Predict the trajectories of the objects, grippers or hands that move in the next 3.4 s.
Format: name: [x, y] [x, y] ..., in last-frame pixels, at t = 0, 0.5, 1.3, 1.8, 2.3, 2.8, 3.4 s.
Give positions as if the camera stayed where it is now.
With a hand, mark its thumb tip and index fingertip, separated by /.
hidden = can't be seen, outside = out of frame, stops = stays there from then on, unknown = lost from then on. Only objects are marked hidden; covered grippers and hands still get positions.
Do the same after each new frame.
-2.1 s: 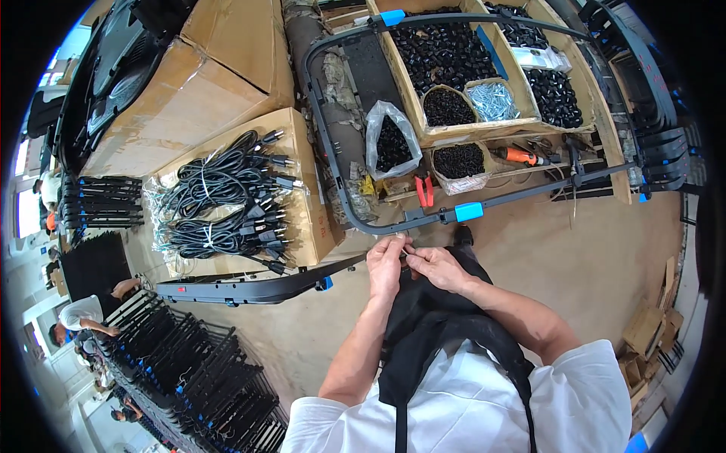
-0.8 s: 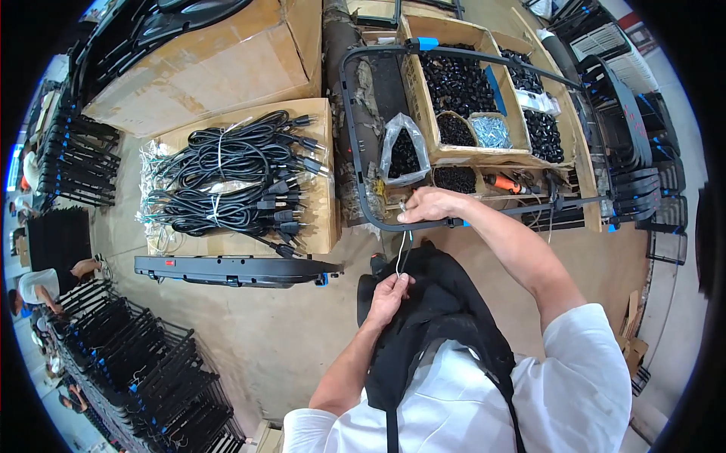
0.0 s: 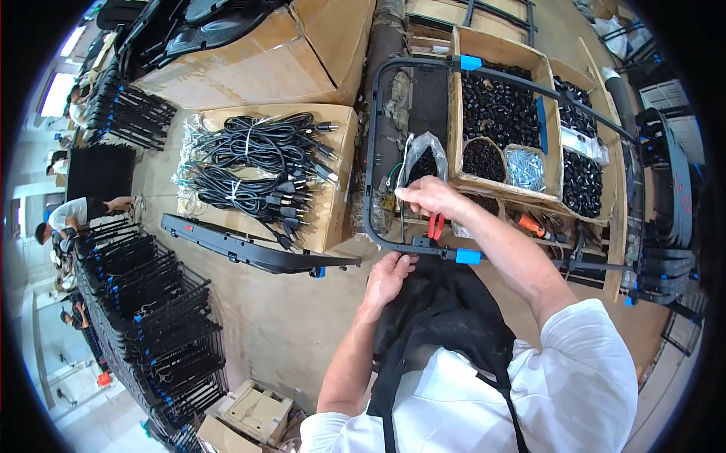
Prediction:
small black cord clip: hidden hidden hidden [430, 169] [434, 271] [411, 251] [395, 252]
right hand: [398, 188]/[409, 203] [389, 196]/[398, 203] [428, 179]/[433, 177] [434, 172]/[434, 168] [441, 269]/[438, 265] [414, 247]/[410, 250] [398, 260]/[395, 253]

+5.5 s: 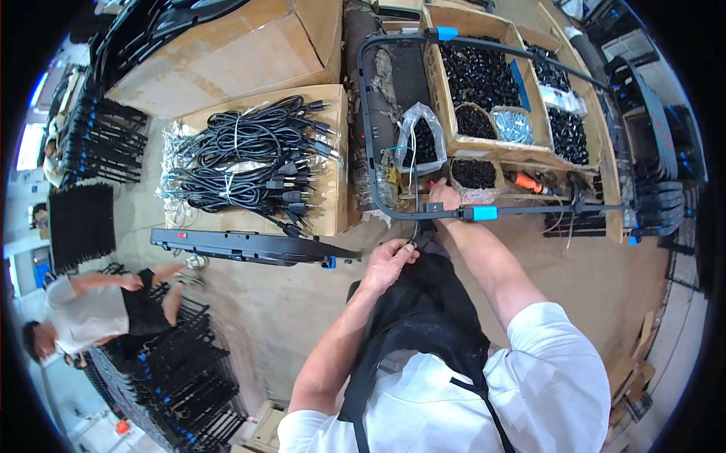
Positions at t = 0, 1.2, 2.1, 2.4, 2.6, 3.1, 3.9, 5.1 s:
black power cord with wire ends: [415, 231] [393, 235] [389, 225] [389, 225] [394, 229] [380, 227] hidden [393, 226]
small black cord clip: [411, 243] [396, 240] hidden hidden hidden hidden hidden hidden
red-handled pliers: [434, 185] [421, 267] [413, 258] [405, 261] [412, 259] [413, 231] [428, 197] [428, 197]
left hand: [411, 246]/[415, 248] [394, 241]/[398, 243] [401, 195]/[387, 198] [400, 190]/[386, 194] [399, 191]/[385, 196] [381, 191]/[369, 199] [387, 201]/[378, 211] unknown
right hand: [431, 186]/[442, 185] [430, 287]/[427, 246] [404, 272]/[410, 241] [401, 274]/[411, 238] [403, 278]/[406, 239] [409, 240]/[412, 236] [387, 239]/[387, 251] [471, 228]/[463, 220]

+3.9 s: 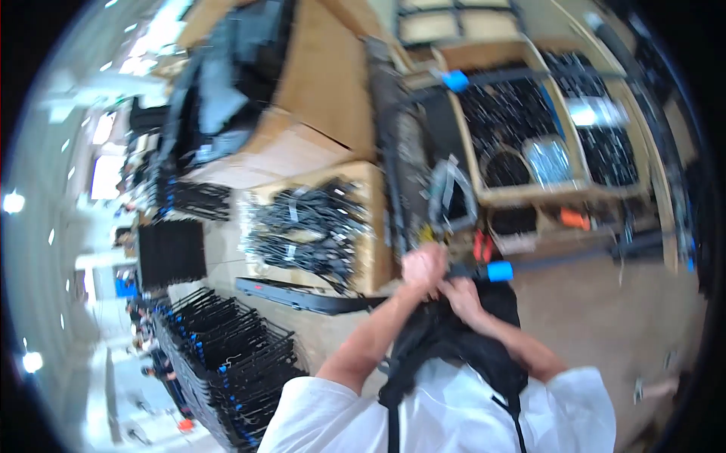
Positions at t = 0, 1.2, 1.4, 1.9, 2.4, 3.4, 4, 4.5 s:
black vented plastic cover: hidden [173, 46] [218, 58] [408, 191] stops
orange pneumatic screwdriver: [575, 219] [575, 219] [575, 219] [575, 219] [575, 219] [575, 219] [572, 211] [582, 240]
left hand: [439, 249]/[432, 257] [199, 66]/[159, 91] [246, 74]/[169, 80] [421, 248]/[386, 233] [408, 251]/[390, 238] [507, 235]/[518, 233] [507, 228]/[502, 230] [516, 222]/[515, 233]
right hand: [437, 285]/[437, 294] [502, 287]/[499, 276] [500, 227]/[497, 206] [421, 200]/[415, 193] [415, 202]/[409, 196] [578, 284]/[571, 292] [556, 216]/[552, 219] [565, 247]/[565, 238]

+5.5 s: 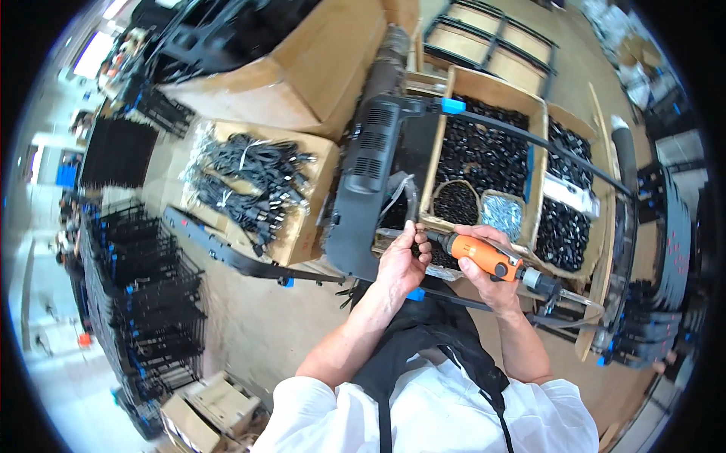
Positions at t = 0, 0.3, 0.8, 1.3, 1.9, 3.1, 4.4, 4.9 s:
handful of small black screws: [415, 246] [400, 233] hidden hidden [332, 263] [400, 315] [381, 303] [372, 298]
orange pneumatic screwdriver: [488, 257] [447, 236] [379, 162] [347, 160] [346, 158] [436, 319] [394, 311] [376, 307]
left hand: [407, 221]/[419, 227] [388, 208]/[401, 210] [338, 227]/[350, 223] [331, 248]/[340, 245] [325, 246]/[339, 244] [395, 288]/[410, 290] [377, 281]/[389, 286] [366, 274]/[378, 278]
right hand: [462, 263]/[475, 230] [430, 244]/[442, 209] [365, 177]/[373, 145] [342, 175]/[343, 149] [343, 176]/[340, 157] [424, 327]/[422, 298] [385, 314]/[382, 287] [370, 314]/[364, 284]

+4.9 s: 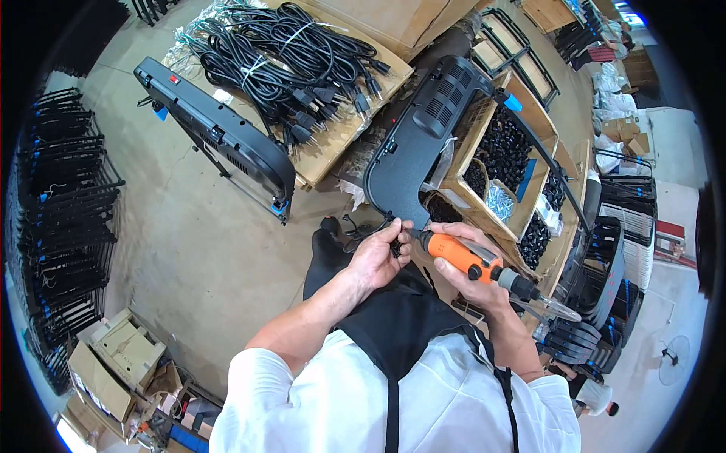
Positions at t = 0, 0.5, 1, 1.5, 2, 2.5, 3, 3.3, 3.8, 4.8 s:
handful of small black screws: [396, 246] [394, 254] [384, 253] [385, 220] [391, 205] [389, 220] [375, 219] [382, 199] [467, 139] [489, 140]
orange pneumatic screwdriver: [466, 257] [437, 237] [435, 238] [456, 227] [453, 194] [427, 172] [420, 171] [467, 165] [554, 135] [544, 93]
left hand: [395, 218]/[409, 225] [393, 231]/[405, 238] [387, 226]/[395, 238] [380, 193]/[392, 200] [385, 180]/[399, 186] [393, 195]/[403, 205] [377, 195]/[387, 205] [383, 168]/[397, 179] [466, 115]/[475, 125] [491, 122]/[497, 128]
right hand: [438, 263]/[445, 229] [415, 241]/[416, 216] [411, 244]/[412, 218] [428, 234]/[433, 195] [425, 202]/[431, 165] [402, 179]/[402, 154] [398, 179]/[397, 152] [440, 172]/[445, 136] [536, 134]/[539, 112] [529, 89]/[532, 77]

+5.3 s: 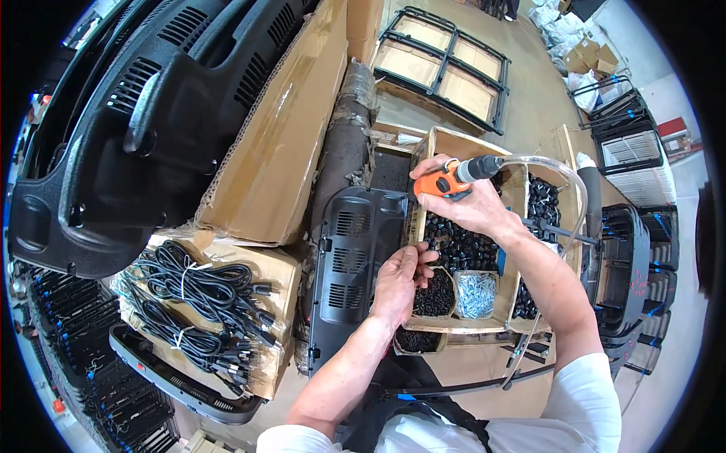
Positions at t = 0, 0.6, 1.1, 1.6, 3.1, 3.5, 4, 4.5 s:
handful of small black screws: [417, 270] [410, 249] [400, 220] [395, 218] [387, 270] [361, 250] [359, 245] [384, 270]
orange pneumatic screwdriver: [445, 182] [442, 181] [457, 186] [438, 179] [401, 164] [402, 217] [390, 218] [350, 206]
left hand: [414, 248]/[427, 247] [403, 223]/[416, 228] [384, 200]/[395, 199] [375, 197]/[390, 193] [370, 245]/[385, 243] [339, 228]/[351, 229] [337, 222]/[351, 220] [369, 253]/[381, 243]
right hand: [424, 204]/[419, 179] [423, 202]/[419, 180] [431, 205]/[427, 165] [410, 200]/[407, 159] [381, 190]/[379, 158] [376, 245]/[367, 195] [363, 246]/[356, 195] [335, 229]/[326, 204]

